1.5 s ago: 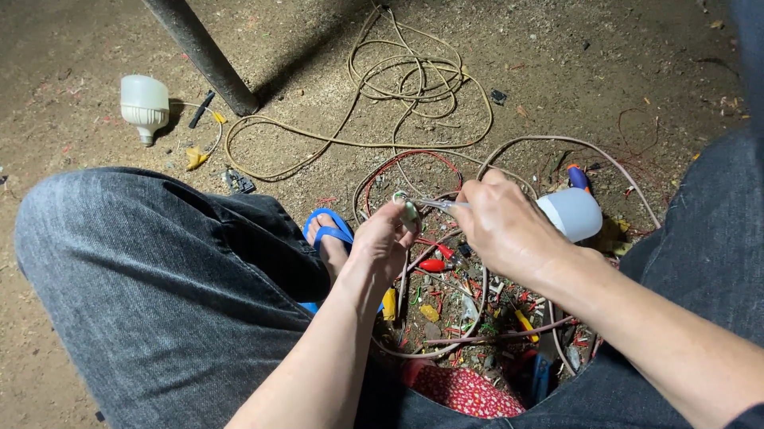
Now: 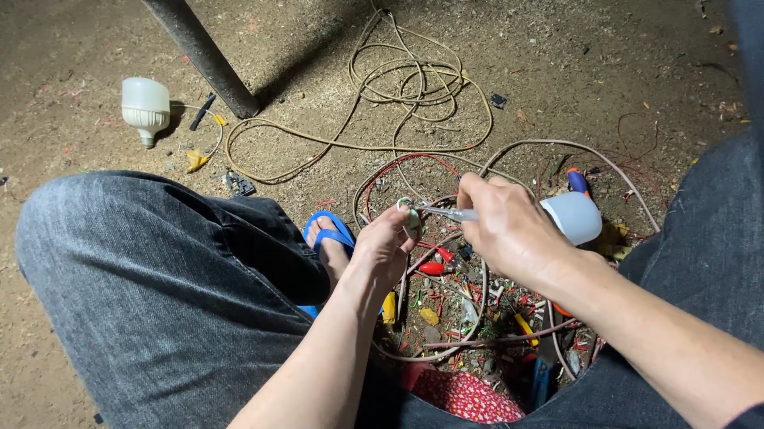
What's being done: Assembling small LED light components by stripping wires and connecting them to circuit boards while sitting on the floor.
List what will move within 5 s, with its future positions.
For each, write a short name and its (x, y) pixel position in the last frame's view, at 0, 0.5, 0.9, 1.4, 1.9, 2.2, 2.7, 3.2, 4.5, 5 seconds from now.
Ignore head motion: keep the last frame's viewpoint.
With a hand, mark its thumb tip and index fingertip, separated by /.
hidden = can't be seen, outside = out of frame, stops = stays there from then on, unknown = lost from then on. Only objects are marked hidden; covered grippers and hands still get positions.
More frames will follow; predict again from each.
clear tester screwdriver: (455, 214) (455, 213) (451, 210) (453, 212) (454, 205) (450, 209) (448, 210) (448, 203) stops
right hand: (461, 215)/(457, 210) (466, 212)/(462, 208) (469, 203)/(465, 210) (469, 207)/(468, 208) (474, 198)/(460, 199) (466, 203)/(459, 207) (455, 199)/(453, 205) (455, 174)/(449, 170) (469, 170)/(462, 171) (469, 179)/(465, 169)

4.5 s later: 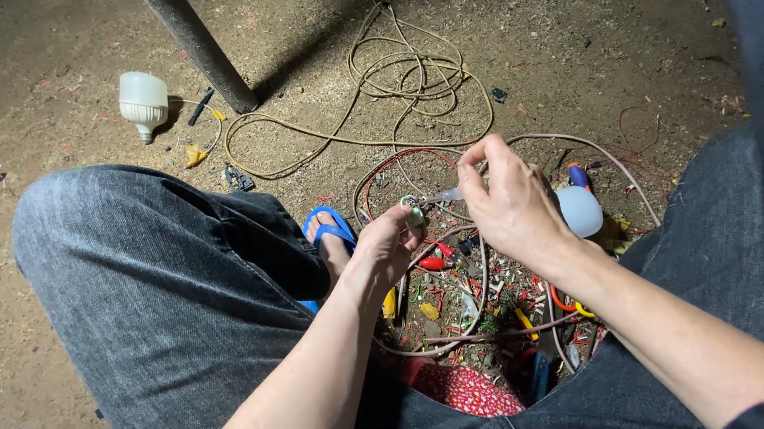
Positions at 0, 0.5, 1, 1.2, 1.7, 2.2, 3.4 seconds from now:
small white and green socket component: (413, 213) (412, 213) (413, 213) (414, 214) (424, 202) (426, 192) (442, 181)
clear tester screwdriver: (452, 194) (449, 195) (447, 198) (452, 196) (456, 199) hidden (484, 196)
left hand: (405, 211)/(408, 204) (405, 210)/(408, 203) (404, 213)/(407, 205) (403, 212)/(408, 204) (411, 198)/(416, 188) (417, 190)/(423, 180) (433, 181)/(428, 181)
right hand: (470, 166)/(463, 167) (470, 175)/(466, 165) (467, 184)/(457, 169) (475, 177)/(463, 183) (471, 192)/(462, 192) (444, 190)/(453, 203) (450, 189)/(462, 195)

